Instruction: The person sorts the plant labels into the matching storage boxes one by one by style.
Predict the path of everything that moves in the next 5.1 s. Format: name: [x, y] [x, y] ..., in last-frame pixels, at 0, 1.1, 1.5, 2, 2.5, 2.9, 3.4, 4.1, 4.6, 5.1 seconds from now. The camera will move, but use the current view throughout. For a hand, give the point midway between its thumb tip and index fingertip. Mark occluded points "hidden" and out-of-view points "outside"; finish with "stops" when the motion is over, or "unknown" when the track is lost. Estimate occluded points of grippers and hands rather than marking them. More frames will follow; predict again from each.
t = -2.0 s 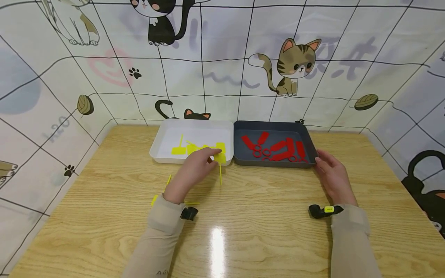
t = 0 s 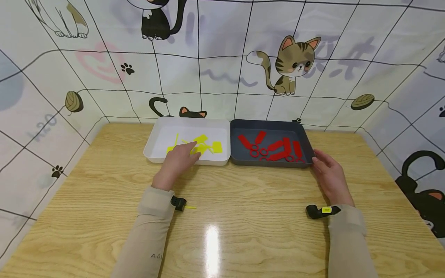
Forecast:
yellow T-shaped plant label: [162, 198] [162, 198] [162, 198] [162, 198] [162, 198] [160, 203] [186, 188] [189, 175] [189, 174] [190, 172]
left hand: [200, 148] [188, 140] [182, 142] [173, 163] [162, 172] [161, 177] [164, 180] [168, 181] [171, 178] [173, 177]

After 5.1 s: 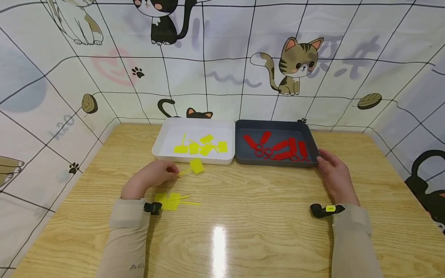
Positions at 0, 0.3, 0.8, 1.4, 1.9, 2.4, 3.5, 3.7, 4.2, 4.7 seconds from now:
yellow T-shaped plant label: [194, 168] [191, 149] [185, 140] [181, 138] [175, 137] stops
left hand: [179, 174] [181, 161] [177, 152] [174, 149] [174, 143] [176, 142] [178, 144] [179, 143] [176, 140] [177, 151]

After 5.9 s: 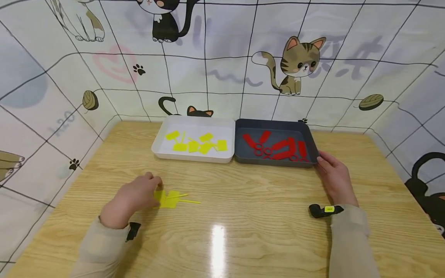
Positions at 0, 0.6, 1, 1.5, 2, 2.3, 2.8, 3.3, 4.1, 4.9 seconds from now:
yellow T-shaped plant label: [162, 198] [162, 199] [164, 199] [166, 195] [171, 174] [178, 163] [186, 143] [200, 131] [195, 142] [197, 143]
left hand: [163, 197] [163, 197] [165, 196] [167, 194] [170, 172] [182, 162] [200, 148] [205, 135] [203, 142] [204, 143]

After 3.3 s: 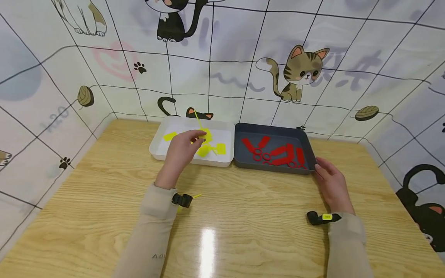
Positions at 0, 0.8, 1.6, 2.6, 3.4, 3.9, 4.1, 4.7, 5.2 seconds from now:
yellow T-shaped plant label: [205, 134] [198, 144] stops
yellow T-shaped plant label: [194, 197] [194, 197] [194, 197] [194, 197] [194, 197] [194, 197] [194, 197] [189, 215] [185, 232]
left hand: [207, 137] [204, 144] [204, 146] [206, 151] [195, 173] [193, 197] [196, 200] [199, 197] [202, 197]

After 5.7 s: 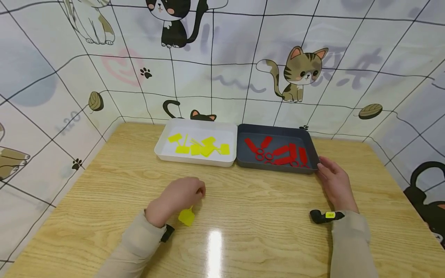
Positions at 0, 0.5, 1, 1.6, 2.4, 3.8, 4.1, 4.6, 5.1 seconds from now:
yellow T-shaped plant label: [188, 215] [204, 211] [208, 208] [215, 195] [216, 178] [221, 192] [221, 192] [220, 195] [223, 193]
left hand: [204, 196] [204, 188] [198, 192] [197, 188] [196, 167] [219, 176] [217, 177] [215, 180] [209, 181]

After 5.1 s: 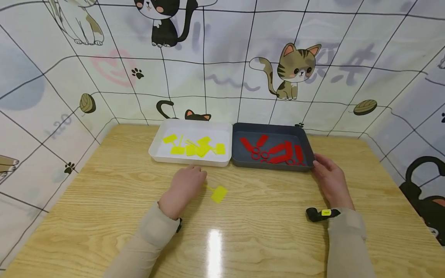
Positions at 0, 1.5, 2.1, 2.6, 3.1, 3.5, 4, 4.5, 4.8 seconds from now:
yellow T-shaped plant label: [218, 193] [212, 203] [217, 186] [218, 185] [219, 184] stops
left hand: [203, 181] [193, 189] [191, 192] [196, 188] [211, 184] [210, 188] [211, 189] [211, 187] [212, 183]

